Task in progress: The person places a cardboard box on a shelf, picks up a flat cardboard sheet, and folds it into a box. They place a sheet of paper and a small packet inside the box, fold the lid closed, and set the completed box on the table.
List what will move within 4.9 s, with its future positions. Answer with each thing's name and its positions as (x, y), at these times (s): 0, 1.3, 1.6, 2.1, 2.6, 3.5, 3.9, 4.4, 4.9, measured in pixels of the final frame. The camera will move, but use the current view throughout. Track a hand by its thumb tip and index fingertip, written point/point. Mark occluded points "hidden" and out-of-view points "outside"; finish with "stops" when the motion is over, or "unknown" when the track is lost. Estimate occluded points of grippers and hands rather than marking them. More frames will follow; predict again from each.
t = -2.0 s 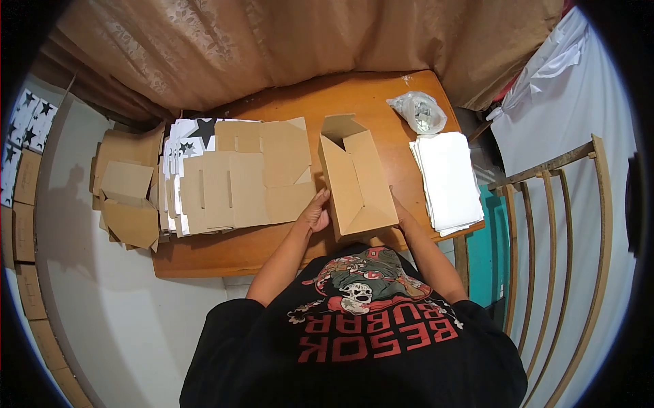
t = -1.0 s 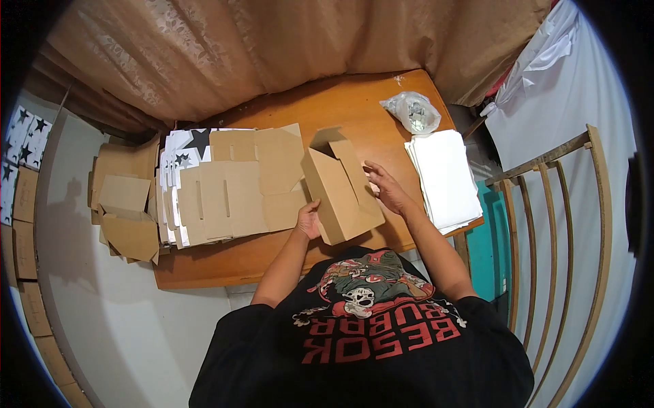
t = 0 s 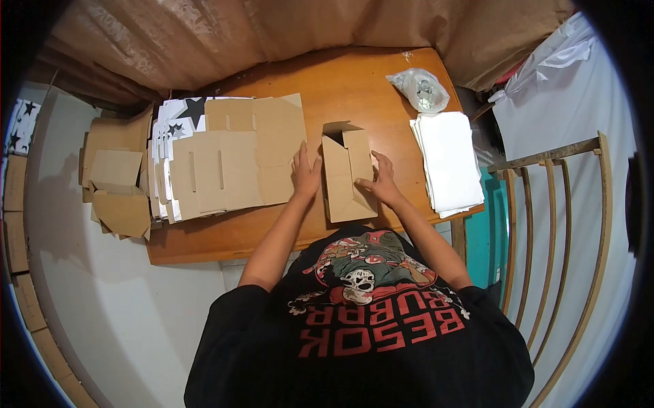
brown cardboard box: (348, 173) (349, 179) (349, 178) (351, 179) (350, 177) (347, 175) (349, 176) (349, 175) (357, 184)
left hand: (318, 159)/(306, 145) (333, 159)/(347, 152) (333, 160)/(347, 154) (337, 163)/(347, 155) (340, 160)/(345, 153) (338, 158)/(344, 150) (338, 164)/(336, 137) (337, 192)/(314, 176) (330, 202)/(342, 207)
right hand: (359, 182)/(373, 153) (350, 168)/(365, 142) (350, 167)/(364, 143) (351, 169)/(365, 143) (350, 168)/(364, 144) (350, 166)/(365, 143) (352, 168)/(366, 144) (362, 143)/(376, 124) (361, 137)/(373, 142)

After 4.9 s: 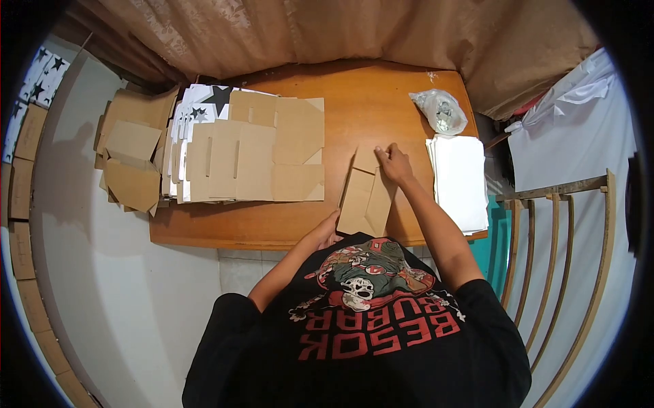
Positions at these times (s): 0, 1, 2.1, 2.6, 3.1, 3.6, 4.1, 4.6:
brown cardboard box: (367, 194) (378, 176) (368, 177) (370, 176) (373, 176) (377, 176) (373, 175) (376, 160)
left hand: (338, 207)/(349, 214) (327, 166)/(325, 171) (338, 197)/(322, 157) (344, 203)/(332, 159) (342, 202)/(332, 158) (340, 189)/(329, 154) (332, 163)/(326, 148) (324, 177)/(335, 151)
right hand: (378, 148)/(389, 155) (428, 166)/(418, 162) (409, 175)/(406, 178) (408, 176)/(413, 177) (408, 187)/(413, 175) (417, 174)/(411, 170) (419, 162)/(415, 157) (413, 151)/(420, 142)

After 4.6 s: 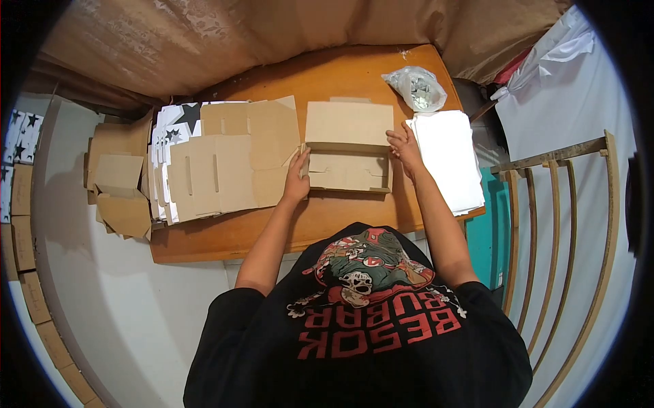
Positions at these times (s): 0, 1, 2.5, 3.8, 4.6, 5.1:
white paper sheet: (449, 161) (449, 161) (449, 161) (450, 158) (454, 157) (461, 146)
left hand: (303, 176)/(308, 149) (313, 186)/(314, 164) (343, 197)/(330, 170) (433, 168)/(434, 163) (428, 174)/(420, 166) (426, 153)/(417, 153)
right hand: (389, 136)/(397, 125) (385, 168)/(387, 141) (356, 194)/(359, 168) (459, 179)/(479, 172) (473, 168)/(478, 170) (476, 153)/(474, 140)

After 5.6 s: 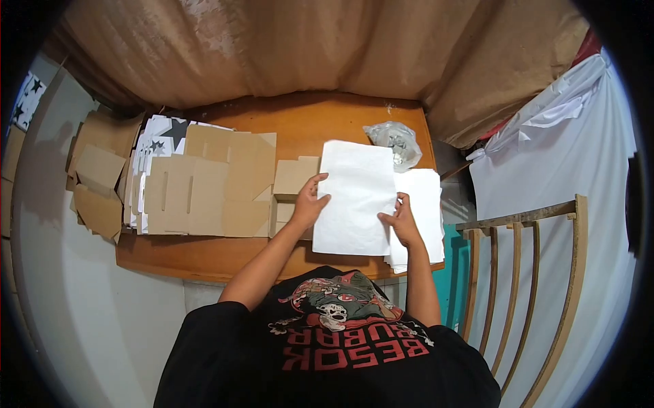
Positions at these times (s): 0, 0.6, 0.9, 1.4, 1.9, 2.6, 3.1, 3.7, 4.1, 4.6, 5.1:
brown cardboard box: (298, 197) (298, 197) (298, 197) (298, 197) (298, 197) (298, 197) (298, 197) (313, 201) stops
white paper sheet: (355, 199) (313, 204) (315, 205) (317, 201) (316, 202) stops
left hand: (331, 199)/(328, 175) (291, 211)/(286, 191) (292, 210)/(289, 194) (310, 222)/(308, 210) (313, 230)/(310, 220) (311, 232)/(306, 215) (310, 226)/(303, 210) (306, 244)/(303, 241) (295, 243)/(296, 242) (298, 239)/(303, 230) (294, 229)/(299, 222)
right hand: (378, 217)/(392, 196) (339, 223)/(349, 200) (344, 223)/(351, 203) (322, 222)/(326, 205) (324, 227)/(327, 211) (322, 227)/(326, 209) (321, 227)/(329, 209) (325, 243)/(321, 232) (325, 241)/(328, 236) (319, 237)/(318, 230) (369, 190)/(368, 187)

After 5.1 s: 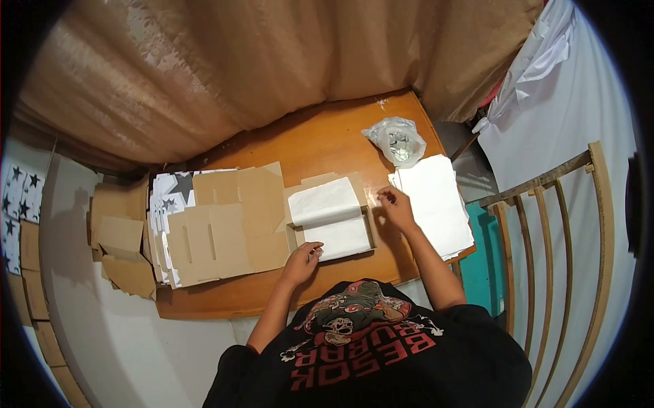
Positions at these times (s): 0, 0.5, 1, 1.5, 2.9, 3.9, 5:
small white packet: hidden hidden hidden (388, 144) (342, 221) (323, 234) (329, 234)
left hand: (317, 254)/(321, 245) (323, 251)/(326, 243) (327, 250)/(329, 243) (325, 255)/(327, 247) (335, 224)/(340, 219) (317, 234)/(313, 231) (280, 233)/(280, 229)
right hand: (381, 197)/(379, 194) (392, 143)/(393, 141) (388, 143)/(389, 142) (388, 150)/(387, 148) (343, 220)/(343, 219) (323, 234)/(325, 237) (370, 206)/(371, 201)

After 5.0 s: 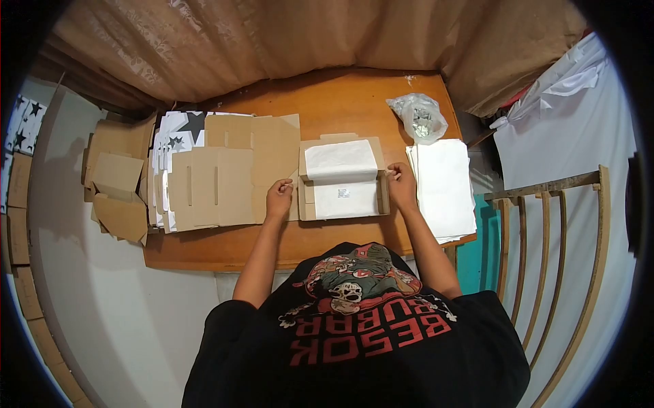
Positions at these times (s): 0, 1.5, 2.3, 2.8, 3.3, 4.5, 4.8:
brown cardboard box: (343, 180) (344, 185) (345, 195) (341, 178) stops
left hand: (291, 185)/(291, 181) (303, 184)/(301, 172) (295, 197)/(296, 189) (297, 188)/(296, 189) (303, 200)/(299, 206) (312, 217)/(311, 212) (319, 223)/(317, 219)
right hand: (389, 171)/(391, 166) (382, 175)/(383, 165) (386, 179)/(387, 165) (381, 174)/(386, 161) (382, 185)/(387, 173) (376, 210)/(379, 206) (376, 218)/(378, 212)

